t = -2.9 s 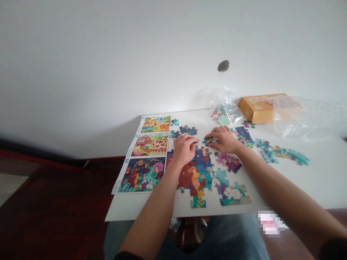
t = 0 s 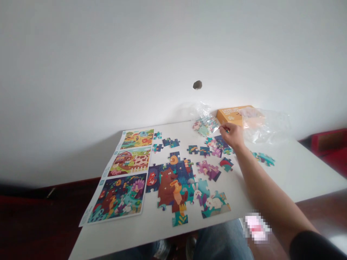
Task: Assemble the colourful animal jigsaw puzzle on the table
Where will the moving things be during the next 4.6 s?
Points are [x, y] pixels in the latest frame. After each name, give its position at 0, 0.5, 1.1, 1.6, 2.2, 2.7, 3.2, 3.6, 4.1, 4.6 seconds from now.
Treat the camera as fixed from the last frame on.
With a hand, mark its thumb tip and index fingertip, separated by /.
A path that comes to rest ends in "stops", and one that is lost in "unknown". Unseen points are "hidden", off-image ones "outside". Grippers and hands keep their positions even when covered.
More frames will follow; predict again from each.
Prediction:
teal and navy puzzle piece: [175, 143] [175, 143] [175, 143] [175, 143] [175, 143] [175, 143] [181, 144] [182, 143] [182, 144] [183, 141]
right hand: [222, 129]/[220, 131] [202, 153]/[202, 145] [201, 154]/[201, 147] [198, 152]/[195, 146] [201, 150]/[194, 147] [189, 156]/[184, 148] [187, 155]/[181, 150] [188, 154]/[184, 150] [189, 148]/[183, 143] [185, 144]/[180, 137]

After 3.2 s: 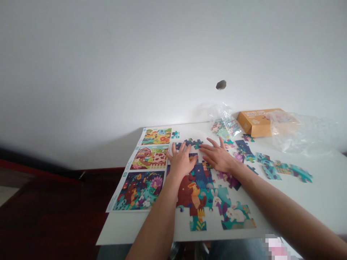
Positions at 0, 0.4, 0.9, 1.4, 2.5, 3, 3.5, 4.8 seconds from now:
teal and navy puzzle piece: [198, 144] [200, 144] [199, 145] [199, 142] [198, 150] [163, 141] [163, 143] [167, 142]
left hand: [196, 156]/[192, 146] [196, 156]/[190, 145] [203, 161]/[200, 148] [186, 145]/[188, 141] [193, 146]/[193, 151] [162, 142]/[161, 147] [162, 146]/[160, 149] [166, 144]/[164, 146]
right hand: [205, 156]/[198, 151] [206, 156]/[201, 151] [206, 150]/[200, 144] [201, 145]/[196, 137] [204, 146]/[204, 152] [213, 145]/[211, 150] [212, 147]/[212, 154] [208, 150]/[208, 156]

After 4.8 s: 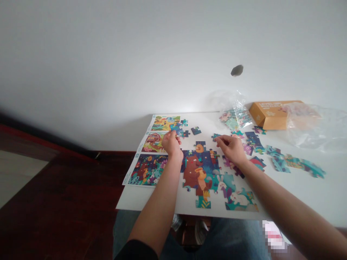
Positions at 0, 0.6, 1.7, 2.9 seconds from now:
teal and navy puzzle piece: [176, 129] [177, 129] [187, 127] [191, 136]
left hand: [175, 130]/[173, 132] [177, 131]/[174, 132] [185, 130]/[184, 131] [187, 134]/[186, 134]
right hand: [217, 139]/[216, 144] [216, 139]/[215, 143] [216, 139]/[216, 144] [266, 151]/[262, 149]

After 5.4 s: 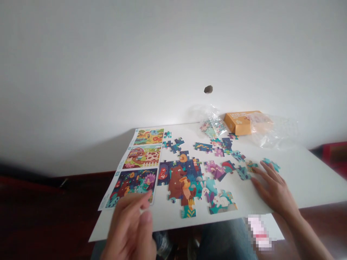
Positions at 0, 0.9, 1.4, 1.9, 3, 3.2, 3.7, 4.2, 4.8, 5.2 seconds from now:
left hand: [151, 207]/[152, 195] [161, 191]/[161, 183] [162, 191]/[162, 184] [162, 191]/[162, 184] [162, 192]/[162, 184] [162, 192]/[162, 185] [162, 191]/[162, 185] [151, 198]/[148, 186] [153, 198]/[148, 184] [153, 198]/[149, 182]
right hand: [254, 180]/[254, 169] [255, 180]/[254, 169] [255, 181]/[254, 169] [255, 180]/[255, 169] [255, 181]/[255, 169] [255, 181]/[254, 169] [255, 181]/[254, 169] [254, 180]/[253, 169] [257, 179]/[254, 168] [232, 147]/[233, 142]

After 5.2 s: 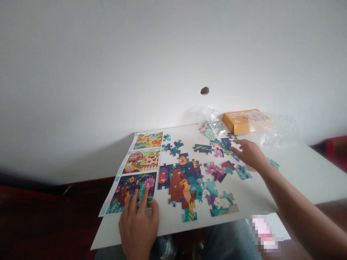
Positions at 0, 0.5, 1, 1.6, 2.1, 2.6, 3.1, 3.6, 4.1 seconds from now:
dark navy puzzle piece: [226, 142] [224, 141] [218, 143] [216, 142] [219, 139] [223, 141] stops
left hand: [154, 202]/[149, 187] [152, 202]/[148, 186] [164, 177]/[165, 168] [174, 157]/[176, 155] stops
right hand: [231, 148]/[232, 142] [222, 143]/[225, 140] [219, 138]/[220, 141] [219, 139]/[220, 143] [223, 138]/[223, 138] [239, 139]/[236, 138] [232, 141]/[233, 138] [226, 145]/[224, 141] [217, 149]/[217, 143]

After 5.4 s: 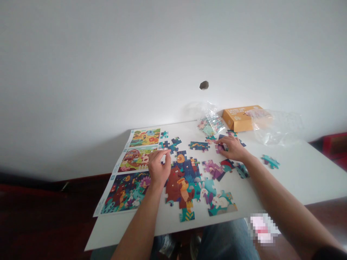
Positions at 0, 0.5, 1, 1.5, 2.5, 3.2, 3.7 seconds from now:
dark purple puzzle piece: [219, 173] [219, 173] [217, 170] [222, 171] [228, 166] stops
left hand: [169, 153]/[171, 152] [168, 153]/[171, 152] [168, 153]/[171, 152] [168, 153]/[171, 152] [176, 157]/[177, 154] [174, 158]/[177, 155] [161, 165]/[164, 160]
right hand: [221, 150]/[216, 144] [211, 165]/[215, 161] [214, 179]/[213, 172] [218, 174]/[217, 169] [220, 145]/[220, 145] [220, 141]/[221, 139] [221, 139]/[220, 137]

